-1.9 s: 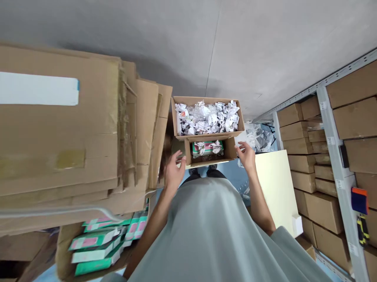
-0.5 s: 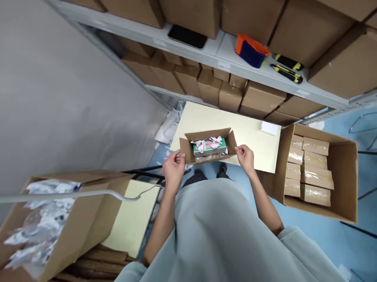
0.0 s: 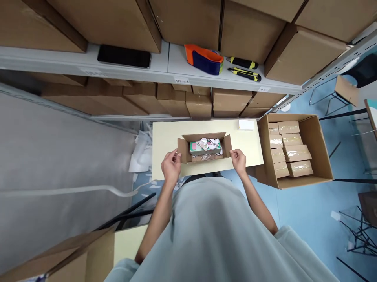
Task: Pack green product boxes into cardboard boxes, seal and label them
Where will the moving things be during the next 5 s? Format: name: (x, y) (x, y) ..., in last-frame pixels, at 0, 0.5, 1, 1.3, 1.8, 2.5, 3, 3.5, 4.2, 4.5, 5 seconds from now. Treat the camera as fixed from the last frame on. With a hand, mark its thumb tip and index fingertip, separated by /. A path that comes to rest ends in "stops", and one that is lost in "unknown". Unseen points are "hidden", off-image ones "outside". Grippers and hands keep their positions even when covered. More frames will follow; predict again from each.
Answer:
small cardboard box: (204, 148) (200, 147) (201, 144) (203, 144) (201, 143) (193, 144) (192, 146) (198, 144) (204, 147) stops
left hand: (180, 154)/(179, 150) (188, 161)/(187, 153) (194, 157)/(186, 145) (190, 152)/(179, 138) (189, 150)/(180, 130) (187, 151)/(182, 132) (186, 152)/(185, 134) (186, 154)/(188, 148) (187, 149)/(183, 146) (187, 148)/(182, 144) (191, 116)/(188, 106)
right hand: (230, 149)/(231, 155) (218, 157)/(222, 152) (218, 155)/(221, 150) (219, 149)/(221, 146) (207, 119)/(210, 115) (92, 56)/(89, 44) (103, 61)/(104, 54) (220, 138)/(220, 139) (222, 145)/(223, 143) (223, 145)/(223, 142) (216, 113)/(218, 109)

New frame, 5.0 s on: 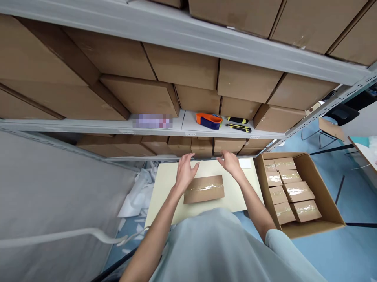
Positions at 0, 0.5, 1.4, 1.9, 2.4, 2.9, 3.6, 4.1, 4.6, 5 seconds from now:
orange and blue tape dispenser: (209, 121) (207, 120) (207, 186) (206, 197) (208, 204) (211, 204) (204, 210) (210, 196) (207, 186) (210, 186)
left hand: (197, 162)/(195, 154) (206, 137)/(206, 129) (209, 201)/(208, 199) (193, 197)/(193, 189) (196, 201)/(198, 197) (198, 205)/(197, 205) (191, 204)/(191, 207) (172, 196)/(172, 198) (175, 194)/(176, 194) (180, 194)/(181, 194)
right hand: (218, 159)/(219, 155) (212, 125)/(211, 121) (208, 196)/(208, 192) (203, 208)/(203, 202) (211, 214)/(210, 211) (215, 214)/(216, 214) (201, 225)/(213, 217) (209, 203)/(221, 201) (205, 192)/(217, 190) (209, 192)/(218, 190)

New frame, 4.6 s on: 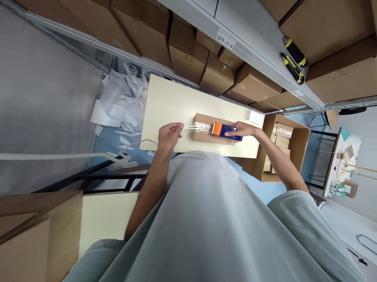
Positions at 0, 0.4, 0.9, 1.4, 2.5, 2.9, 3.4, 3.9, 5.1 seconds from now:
small cardboard box: (214, 129) (214, 129) (214, 129) (215, 133) (215, 131) (215, 132) (214, 131) (213, 131) (222, 137)
orange and blue tape dispenser: (227, 131) (229, 132) (229, 132) (230, 134) (230, 135) (256, 138) (256, 137) (241, 136) (259, 41)
left hand: (183, 126)/(183, 126) (186, 126)/(185, 127) (195, 126)/(193, 127) (203, 136)/(193, 122) (216, 139)/(201, 118) (216, 139)/(201, 118) (217, 141)/(201, 118) (219, 142)/(202, 118) (253, 66)/(259, 39)
right hand: (225, 137)/(233, 138) (228, 138)/(232, 138) (227, 140)/(232, 138) (226, 141)/(233, 140) (225, 139)/(225, 138) (254, 142)/(254, 144) (252, 141)/(253, 142) (238, 140)/(240, 142) (261, 57)/(260, 51)

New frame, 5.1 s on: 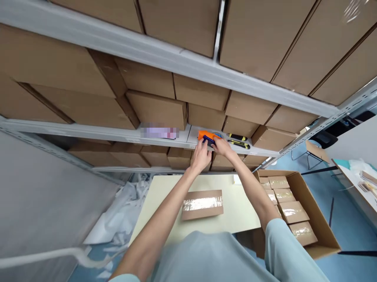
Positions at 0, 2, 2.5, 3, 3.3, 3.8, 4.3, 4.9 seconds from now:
small cardboard box: (202, 204) (206, 202) (209, 194) (212, 195) (212, 193) (210, 193) (213, 191) (212, 190)
left hand: (209, 150)/(208, 139) (190, 194)/(179, 194) (188, 192)/(189, 195) (197, 209)/(194, 205) (197, 207)/(193, 202) (196, 206)/(186, 199) (218, 196)/(213, 182) (241, 181)/(240, 181)
right hand: (212, 145)/(213, 142) (220, 194)/(226, 192) (225, 184)/(222, 185) (232, 201)/(228, 204) (229, 203)/(228, 203) (227, 204)/(228, 203) (232, 197)/(231, 197) (247, 182)/(245, 182)

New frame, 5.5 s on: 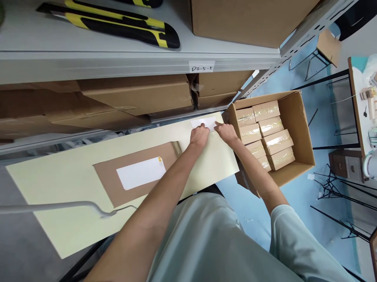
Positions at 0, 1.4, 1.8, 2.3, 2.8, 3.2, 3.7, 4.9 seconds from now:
white shipping label: (205, 123) (220, 118) (225, 125) (229, 132) (219, 155) (172, 211) (164, 243) (183, 248)
left hand: (202, 134)/(205, 134) (206, 130)/(208, 117) (210, 131)/(216, 123) (209, 133)/(215, 124) (209, 148)/(213, 144) (152, 220)/(152, 200) (166, 262)/(164, 225) outside/(160, 277)
right hand: (219, 129)/(216, 132) (224, 114)/(224, 112) (233, 127)/(230, 132) (236, 134)/(233, 141) (225, 167)/(222, 165) (202, 192)/(191, 194) (181, 215)/(177, 204) (187, 253)/(187, 231)

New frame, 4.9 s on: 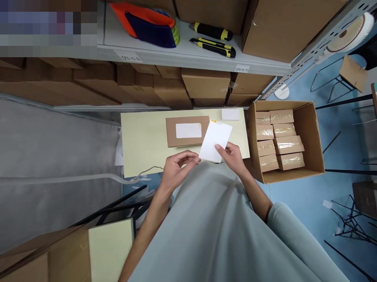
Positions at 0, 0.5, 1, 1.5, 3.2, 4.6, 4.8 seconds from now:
white shipping label: (216, 141) (211, 143) (186, 150) (160, 155) (108, 145) (172, 137) (179, 141)
left hand: (200, 159)/(198, 161) (199, 158)/(198, 160) (189, 161)/(192, 162) (163, 163)/(167, 165) (58, 119)/(60, 118) (163, 139)/(163, 142) (169, 142)/(168, 144)
right hand: (216, 145)/(213, 150) (211, 145)/(209, 145) (191, 160)/(193, 160) (171, 162)/(173, 163) (117, 160)/(121, 161) (189, 144)/(188, 146) (192, 141)/(193, 144)

